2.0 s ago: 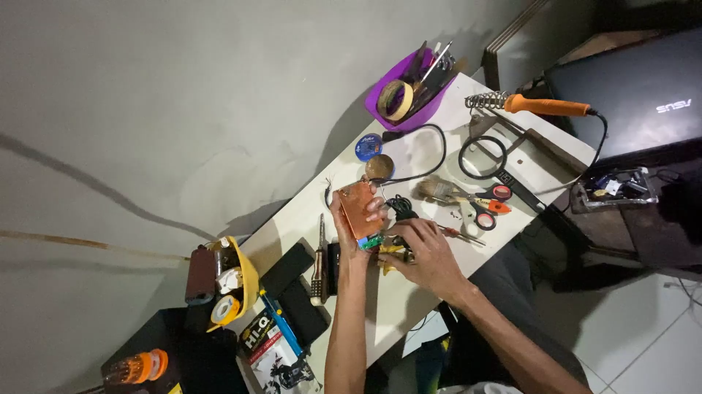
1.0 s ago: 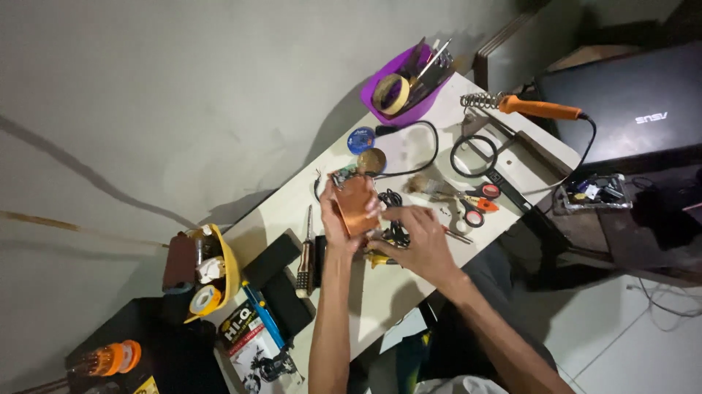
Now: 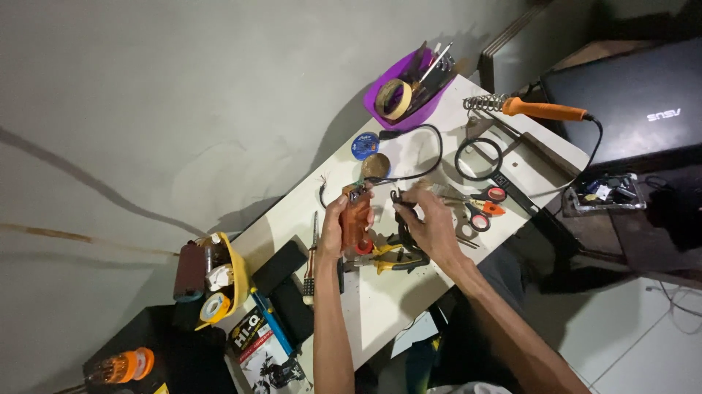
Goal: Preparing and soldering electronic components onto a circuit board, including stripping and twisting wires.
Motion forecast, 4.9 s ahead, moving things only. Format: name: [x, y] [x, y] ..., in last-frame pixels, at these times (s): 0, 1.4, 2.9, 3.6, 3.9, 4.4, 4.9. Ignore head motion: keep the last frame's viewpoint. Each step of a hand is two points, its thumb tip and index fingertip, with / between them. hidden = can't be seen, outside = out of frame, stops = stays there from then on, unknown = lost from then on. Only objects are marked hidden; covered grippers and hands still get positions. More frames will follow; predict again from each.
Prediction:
copper-shielded circuit board: [355, 219] [369, 226] [366, 248] [368, 245] [373, 213] [394, 207] [398, 211]
coiled black cable: [405, 230] [409, 251] [382, 279] [383, 278] [404, 272] [444, 254] [456, 256]
left hand: [346, 193]/[376, 191] [353, 222]/[373, 208] [347, 253]/[385, 235] [346, 251]/[384, 231] [375, 224]/[386, 200] [410, 223]/[393, 194] [408, 228]/[398, 198]
right hand: [396, 206]/[401, 199] [409, 230]/[409, 213] [383, 265]/[388, 251] [388, 265]/[391, 250] [410, 261]/[415, 246] [463, 226]/[464, 212] [480, 229]/[478, 214]

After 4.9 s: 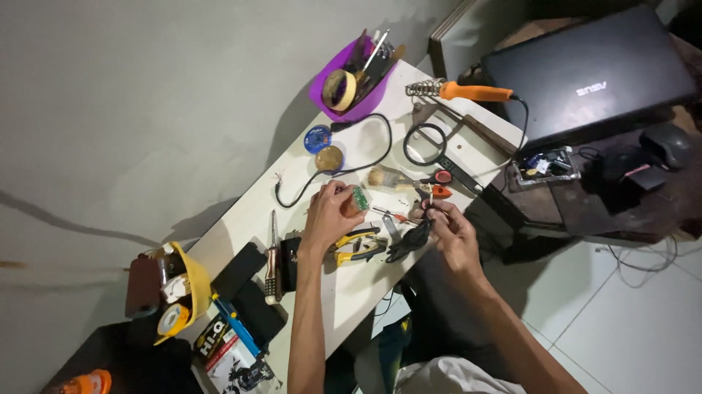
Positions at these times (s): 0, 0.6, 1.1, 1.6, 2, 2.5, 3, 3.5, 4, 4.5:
copper-shielded circuit board: [354, 201] [337, 210] stops
coiled black cable: [410, 241] [414, 229] [426, 234] [434, 237] [436, 238] [433, 236] [435, 236] [429, 237] stops
left hand: [365, 218]/[353, 189] [426, 194]/[423, 187] [436, 199]/[438, 194] [444, 206]/[445, 201] [442, 205]/[443, 201] [436, 202]/[439, 199] stops
right hand: [430, 213]/[429, 198] [425, 201]/[425, 188] [441, 211]/[450, 206] [453, 207]/[449, 208] [448, 211]/[451, 211] [454, 211]/[452, 199] [449, 205]/[450, 205] [444, 206]/[442, 202] [449, 206]/[447, 197] [455, 208]/[446, 206]

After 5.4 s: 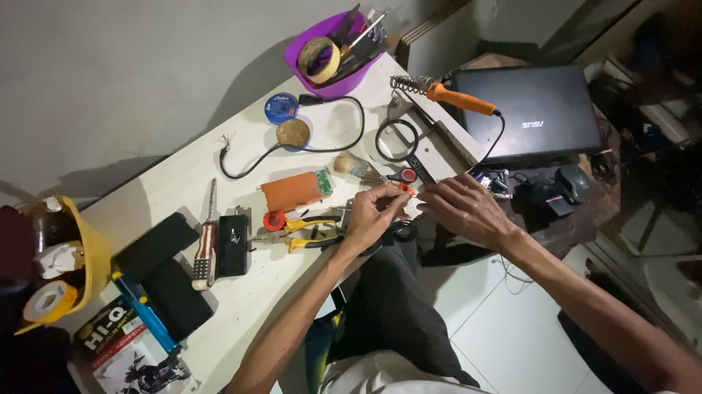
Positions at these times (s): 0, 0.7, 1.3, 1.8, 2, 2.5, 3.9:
left hand: [413, 199]/[415, 194] [409, 198]/[413, 195] [411, 200]/[411, 197] [410, 201]/[408, 195] [408, 199]/[408, 196] [392, 194]/[394, 197] [400, 198]/[401, 199]
right hand: [419, 212]/[419, 201] [417, 206]/[422, 201] [430, 193]/[428, 186] [410, 193]/[404, 179] [406, 192]/[402, 179] [402, 190]/[398, 175] [398, 190]/[399, 173]

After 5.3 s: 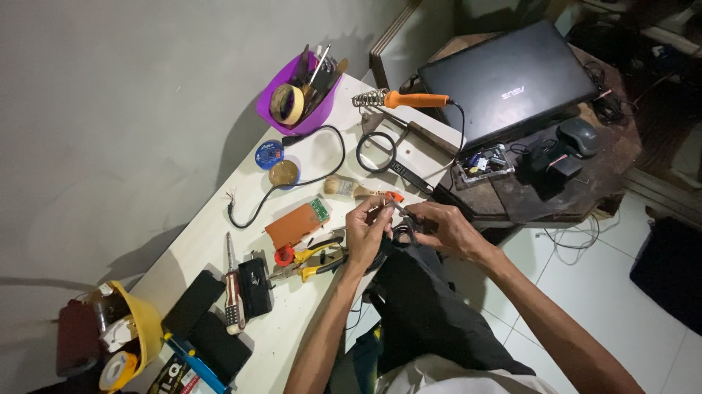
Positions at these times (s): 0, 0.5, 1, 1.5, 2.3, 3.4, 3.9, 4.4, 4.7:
red and black scissors: [411, 217] [411, 220] [411, 222] [411, 221] [411, 223] [406, 181] [420, 212] [415, 222] [414, 221]
right hand: [402, 237]/[400, 207] [403, 237]/[400, 210] [405, 240]/[401, 214] [403, 244]/[402, 218] [400, 242]/[401, 219] [413, 198]/[410, 183] [411, 231]/[409, 213] [406, 242]/[407, 223] [408, 239]/[404, 214]

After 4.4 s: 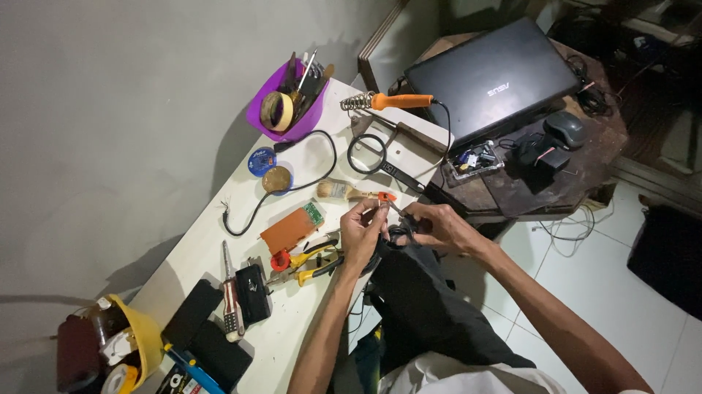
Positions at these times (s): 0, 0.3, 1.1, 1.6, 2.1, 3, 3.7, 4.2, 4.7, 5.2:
red and black scissors: [409, 220] [408, 219] [405, 222] [400, 181] [375, 189] stops
right hand: [401, 240]/[402, 221] [403, 237]/[398, 213] [396, 241]/[395, 222] [413, 200]/[407, 183] [388, 201]/[366, 187] [386, 201]/[384, 196] [393, 204]/[392, 206] [394, 208]/[394, 207] [404, 207]/[399, 201] [404, 212]/[404, 206]

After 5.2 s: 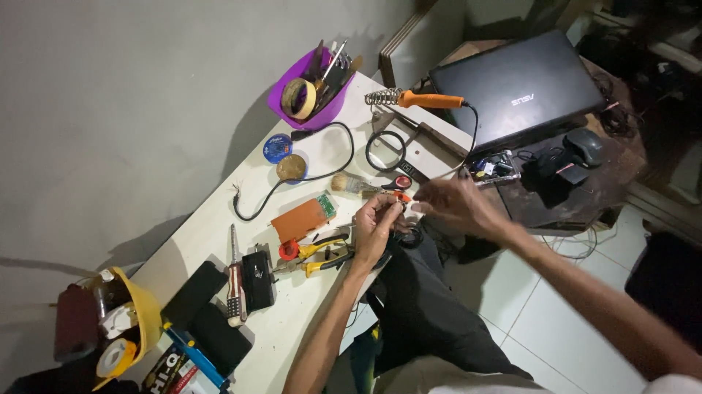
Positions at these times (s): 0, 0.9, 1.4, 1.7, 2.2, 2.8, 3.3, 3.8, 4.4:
coiled black cable: [403, 239] [404, 236] [403, 238] [406, 234] [418, 236] [416, 229] [416, 233] [409, 230] [380, 244]
left hand: [400, 204]/[402, 204] [397, 202]/[395, 201] [404, 205]/[406, 204] [400, 202]/[402, 200] [412, 199]/[414, 192] [455, 209]/[457, 204] [403, 196]/[403, 193] [410, 202]/[414, 199] [375, 200]/[374, 195]
right hand: [420, 212]/[421, 206] [424, 204]/[419, 198] [405, 207]/[413, 195] [434, 196]/[434, 179] [456, 204]/[457, 220] [445, 209]/[439, 228] [434, 228]/[435, 244] [417, 240]/[425, 217] [419, 199]/[412, 192]

